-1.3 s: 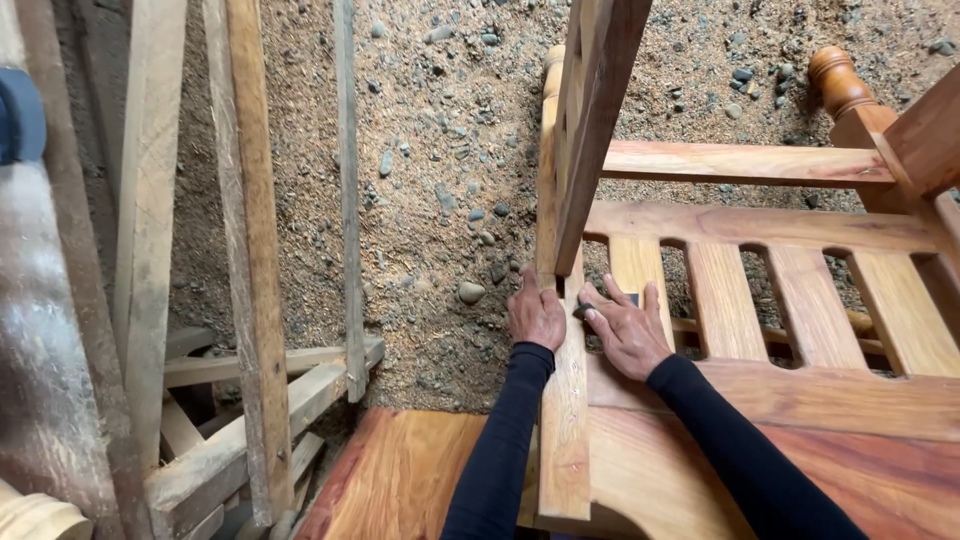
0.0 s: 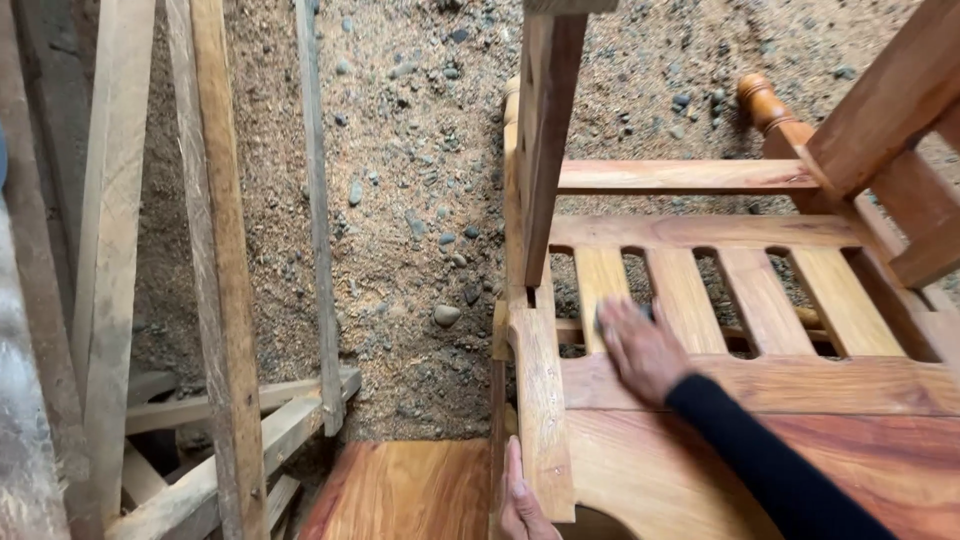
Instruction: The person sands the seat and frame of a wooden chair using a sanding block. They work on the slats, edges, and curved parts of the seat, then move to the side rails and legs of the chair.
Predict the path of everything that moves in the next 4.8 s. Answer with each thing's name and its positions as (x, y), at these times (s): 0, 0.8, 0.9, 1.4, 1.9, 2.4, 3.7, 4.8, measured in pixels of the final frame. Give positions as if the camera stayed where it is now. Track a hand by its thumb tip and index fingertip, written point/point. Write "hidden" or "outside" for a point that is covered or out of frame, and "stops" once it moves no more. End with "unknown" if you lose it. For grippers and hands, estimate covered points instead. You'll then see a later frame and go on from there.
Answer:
dark gray and yellow sanding block: (624, 316) (629, 329) (640, 352) (622, 345) (595, 296) (583, 248) (768, 465) hidden
left hand: (515, 477)/(511, 438) (517, 467)/(520, 427) (521, 464)/(525, 426) (520, 461)/(519, 424) (516, 465)/(508, 429) (511, 469)/(503, 435) (596, 456)/(559, 424) outside
right hand: (605, 333)/(602, 300) (608, 345)/(602, 312) (620, 366)/(611, 332) (607, 363)/(596, 334) (579, 322)/(570, 299) (562, 289)/(552, 272) (783, 470)/(744, 438) unknown

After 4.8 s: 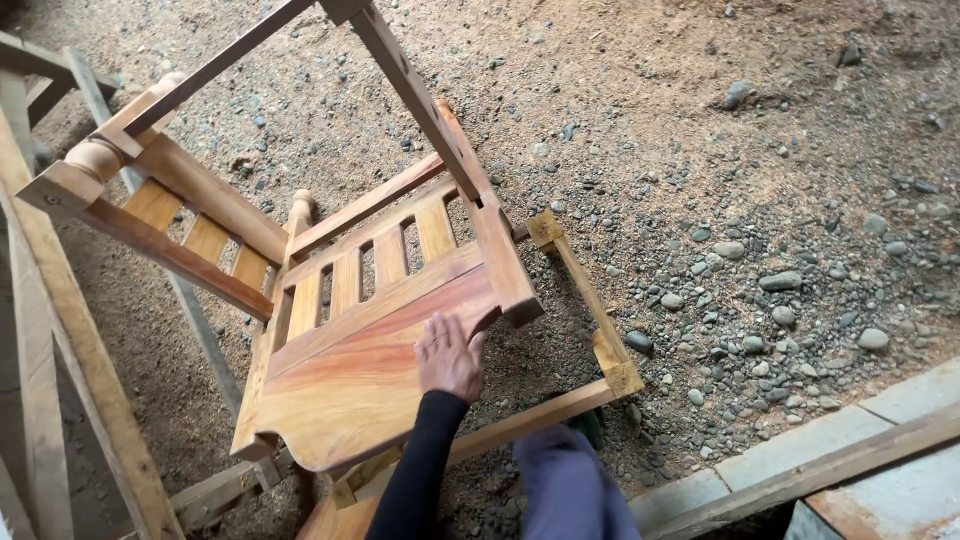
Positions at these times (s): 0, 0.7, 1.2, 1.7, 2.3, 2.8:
dark gray and yellow sanding block: hidden hidden (705, 293) (619, 183) (542, 190) (489, 249)
left hand: (480, 334)/(451, 309) (505, 276)/(477, 265) (474, 256)/(445, 229) (481, 305)/(442, 311) (460, 374)/(462, 359) (491, 323)/(489, 294)

